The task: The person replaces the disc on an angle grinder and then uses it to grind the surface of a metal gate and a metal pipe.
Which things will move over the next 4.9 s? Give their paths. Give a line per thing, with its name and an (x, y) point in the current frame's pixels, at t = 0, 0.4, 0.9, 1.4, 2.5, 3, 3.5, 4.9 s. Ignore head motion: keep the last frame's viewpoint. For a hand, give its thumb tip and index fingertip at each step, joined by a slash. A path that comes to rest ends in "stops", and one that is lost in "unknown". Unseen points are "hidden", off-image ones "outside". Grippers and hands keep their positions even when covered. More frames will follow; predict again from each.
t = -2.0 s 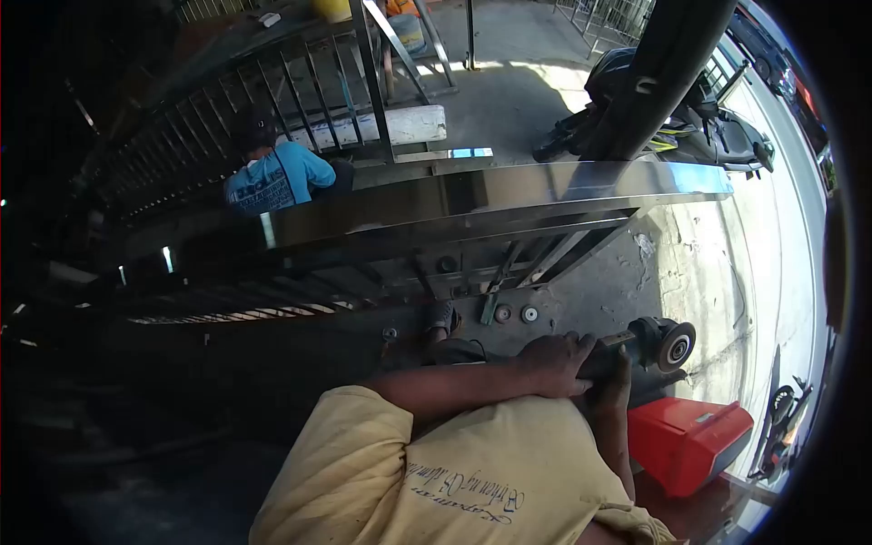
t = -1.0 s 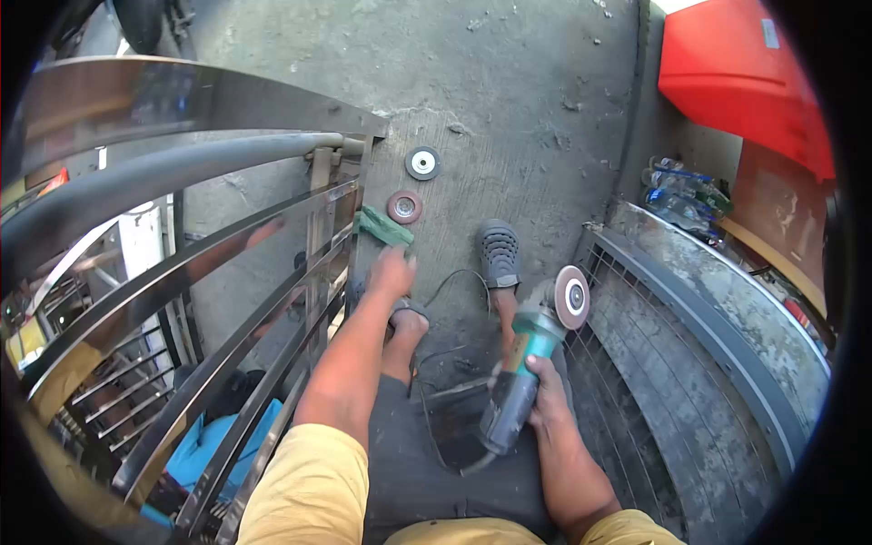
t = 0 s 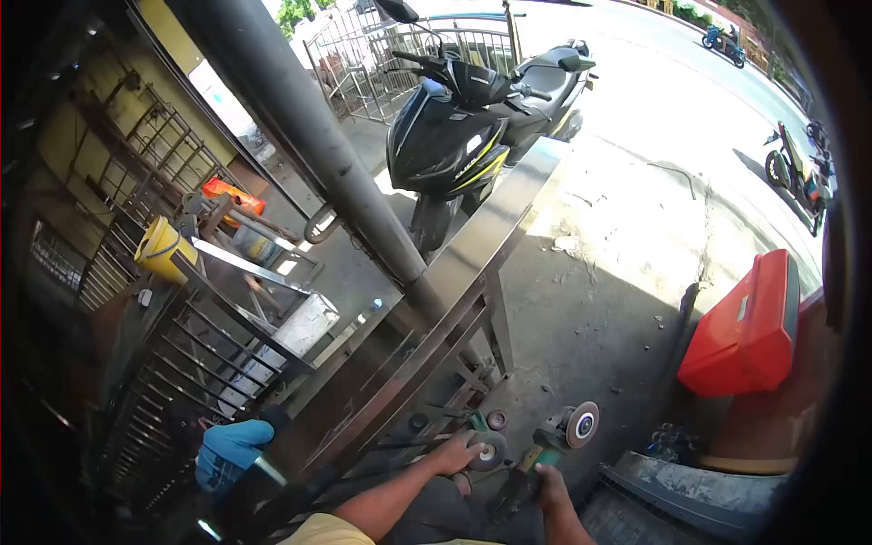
green angle grinder: (540, 459) (533, 480) (606, 534) (649, 511) (575, 492) (579, 479) (560, 469) (469, 532)
reddish-brown flap disc: (582, 425) (636, 411) hidden (753, 476) (612, 478) (613, 463) (582, 451) (631, 521)
grey polishing disc: (486, 450) (471, 498) (526, 525) (584, 516) (564, 477) (552, 466) (554, 462) hidden
left hand: (485, 445)/(474, 431) (469, 477)/(474, 452) (264, 501)/(268, 496) (394, 527)/(387, 522) (444, 373)/(443, 378) (439, 384)/(433, 384) (476, 395)/(472, 396) (443, 509)/(442, 491)
right hand: (537, 466)/(526, 460) (536, 513)/(519, 456) outside/(599, 489) (664, 534)/(646, 468) (582, 495)/(566, 490) (569, 483)/(554, 484) (556, 474)/(547, 469) outside/(437, 499)

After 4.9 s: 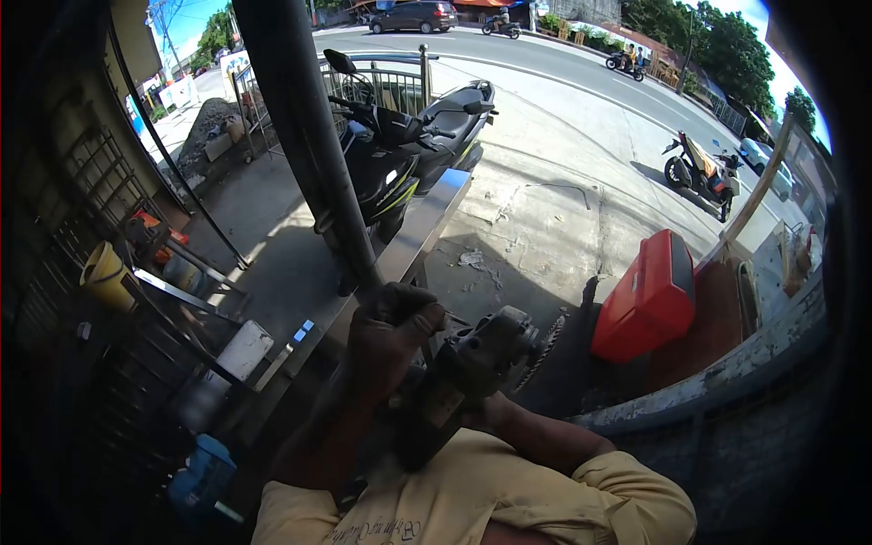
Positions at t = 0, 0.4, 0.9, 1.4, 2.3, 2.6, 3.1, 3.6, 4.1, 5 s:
green angle grinder: (452, 386) (445, 387) (417, 396) (391, 432) (394, 451) (389, 446) (368, 477) (387, 463) (381, 469) (430, 486)
reddish-brown flap disc: (545, 349) (541, 329) (507, 313) (427, 362) (436, 391) (465, 335) (447, 331) (459, 338) (462, 338) (474, 365)
grey polishing disc: hidden hidden hidden (454, 419) hidden hidden (395, 459) (411, 445) hidden hidden
left hand: (440, 314)/(437, 306) (447, 303)/(448, 304) (445, 386)/(438, 329) (398, 420)/(423, 401) (385, 425)/(408, 407) (379, 431)/(403, 402) (342, 449)/(371, 408) (369, 431)/(383, 399) (366, 439)/(378, 402) (418, 455)/(419, 420)
right hand: (453, 425)/(425, 373) (455, 411)/(433, 369) (430, 403)/(424, 394) (458, 408)/(452, 395) (425, 440)/(390, 415) (379, 442)/(363, 398) (427, 349)/(405, 324) (380, 421)/(389, 405) (376, 444)/(382, 419) (432, 452)/(427, 417)

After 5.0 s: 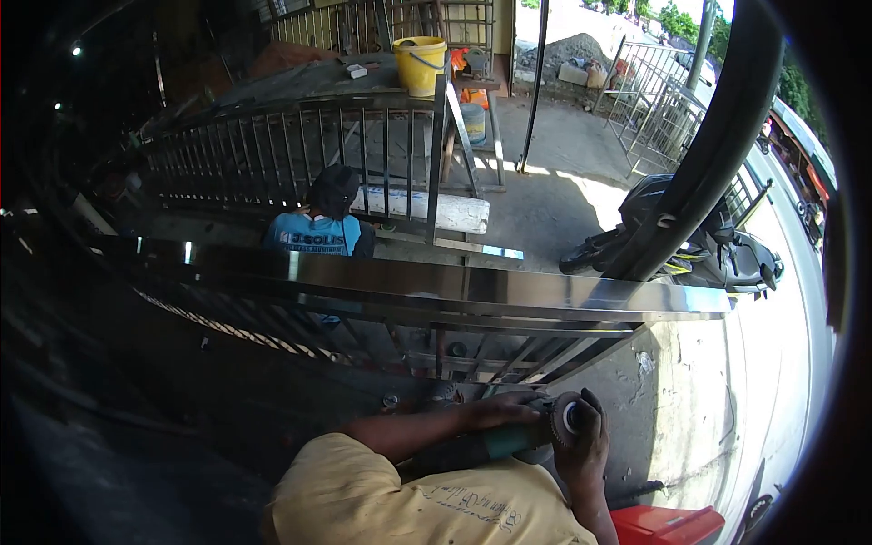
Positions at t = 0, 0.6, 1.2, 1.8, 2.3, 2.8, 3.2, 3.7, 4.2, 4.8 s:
green angle grinder: (497, 440) (442, 365) (425, 349) (441, 366) (452, 365) (480, 361) (489, 370) (481, 378) (474, 379) (471, 382)
reddish-brown flap disc: (572, 418) (561, 441) (600, 427) (618, 419) stops
grey polishing disc: hidden (484, 379) (471, 364) (517, 353) (509, 354) (542, 330) (557, 352) (543, 357) (540, 355) (538, 362)
left hand: (537, 416)/(554, 399) (455, 349)/(497, 352) (427, 332)/(479, 329) (461, 348)/(506, 337) (482, 348)/(506, 331) (518, 353)/(532, 342) (513, 369)/(530, 357) (505, 362)/(528, 347) (505, 360)/(524, 349) (504, 361)/(522, 353)
right hand: (554, 426)/(581, 403) (567, 436)/(565, 433) (540, 368)/(531, 373) (544, 361)/(556, 328) (565, 347)/(584, 319) (528, 380)/(532, 344) (549, 383)/(548, 356) (548, 384)/(556, 357) (544, 386)/(546, 352) (544, 388)/(545, 363)

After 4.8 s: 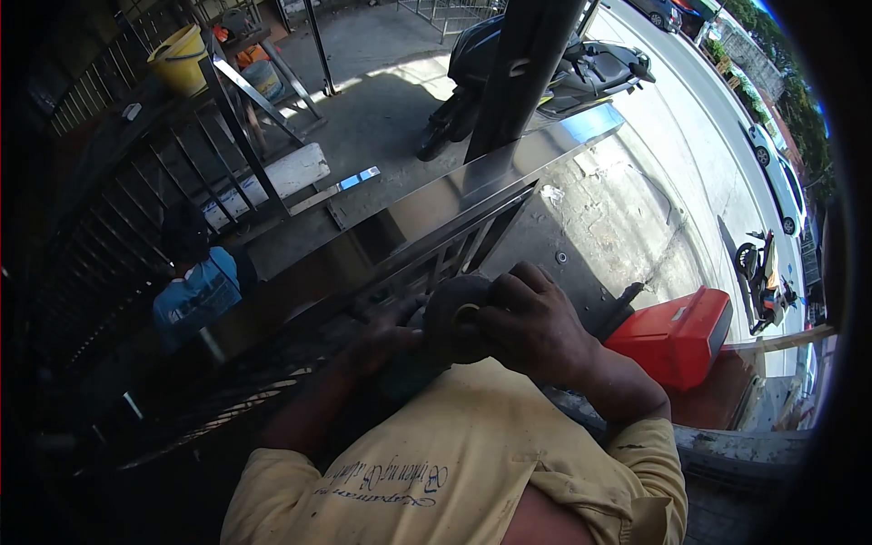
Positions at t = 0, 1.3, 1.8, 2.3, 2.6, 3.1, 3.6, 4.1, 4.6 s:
green angle grinder: (409, 372) (404, 368) (407, 366) (406, 370) (408, 370) (399, 371) (417, 312) (496, 266) (589, 268)
grey polishing disc: (463, 319) (453, 314) (461, 317) (465, 324) (464, 328) (449, 330) (474, 235) (561, 234) (622, 193)
left hand: (425, 336)/(438, 299) (417, 331)/(435, 297) (418, 332)/(438, 302) (420, 339)/(437, 306) (420, 339)/(435, 309) (420, 333)/(444, 306) (421, 264)/(435, 227) (519, 143)/(529, 134) outside
right hand: (489, 339)/(472, 319) (486, 337)/(458, 314) (510, 327)/(501, 273) (483, 330)/(478, 287) (484, 327)/(469, 290) (455, 383)/(417, 337) (525, 280)/(516, 186) (524, 268)/(475, 235) (635, 256)/(594, 228)

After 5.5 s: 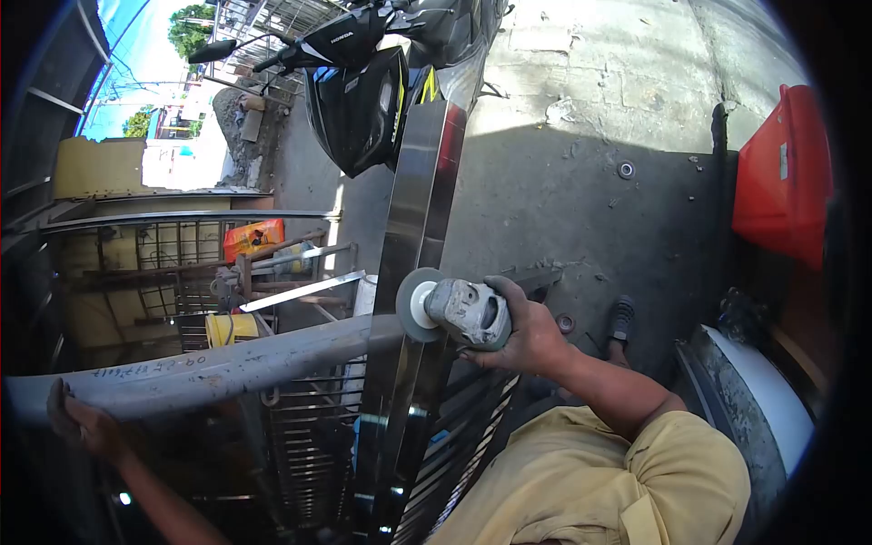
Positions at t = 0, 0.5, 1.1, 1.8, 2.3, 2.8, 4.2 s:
green angle grinder: (477, 316) (471, 289) (466, 296) (471, 289) (462, 310) (470, 291) (465, 304)
grey polishing disc: (421, 305) (420, 267) (414, 279) (420, 273) (410, 296) (418, 279) (397, 303)
left hand: (61, 398)/(55, 378) (56, 398)/(51, 381) (54, 400)/(47, 386) (54, 403)/(48, 390) (55, 404)/(49, 389) (61, 403)/(53, 386) (66, 404)/(66, 400)
right hand: (469, 356)/(490, 280) (461, 327)/(489, 252) (458, 336)/(481, 261) (457, 332)/(487, 257) (456, 347)/(479, 271) (458, 335)/(487, 259) (443, 338)/(444, 241)

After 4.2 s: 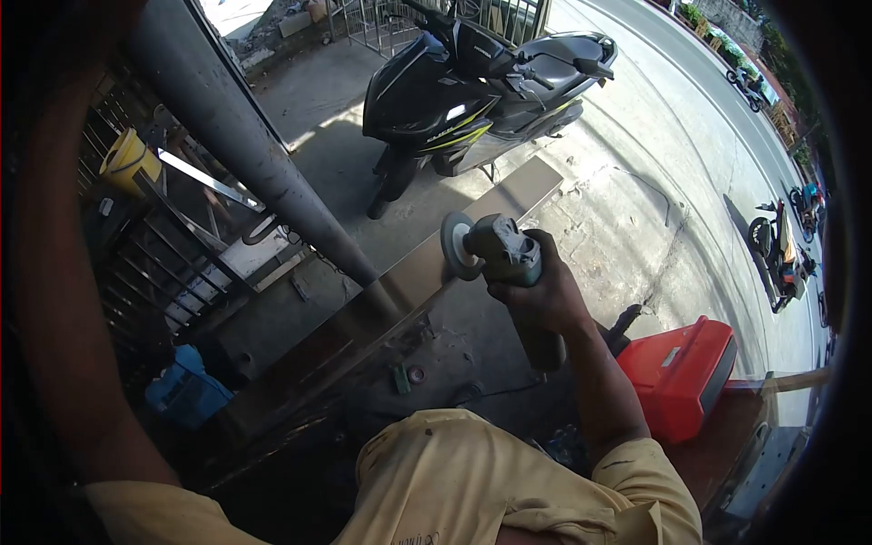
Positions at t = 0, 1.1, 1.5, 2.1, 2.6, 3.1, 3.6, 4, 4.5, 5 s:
green angle grinder: (520, 277) (520, 252) (521, 251) (510, 276) (492, 331) (442, 346) (429, 329) (438, 323) stops
grey polishing disc: (461, 245) (459, 223) (465, 219) (445, 244) (449, 284) (437, 309) (430, 297) (439, 292) stops
right hand: (496, 289)/(526, 232) (487, 258)/(518, 217) (492, 257)/(521, 218) (483, 275)/(512, 228) (470, 341)/(503, 293) (422, 351)/(465, 336) (407, 334)/(454, 328) (414, 334)/(458, 323) stops

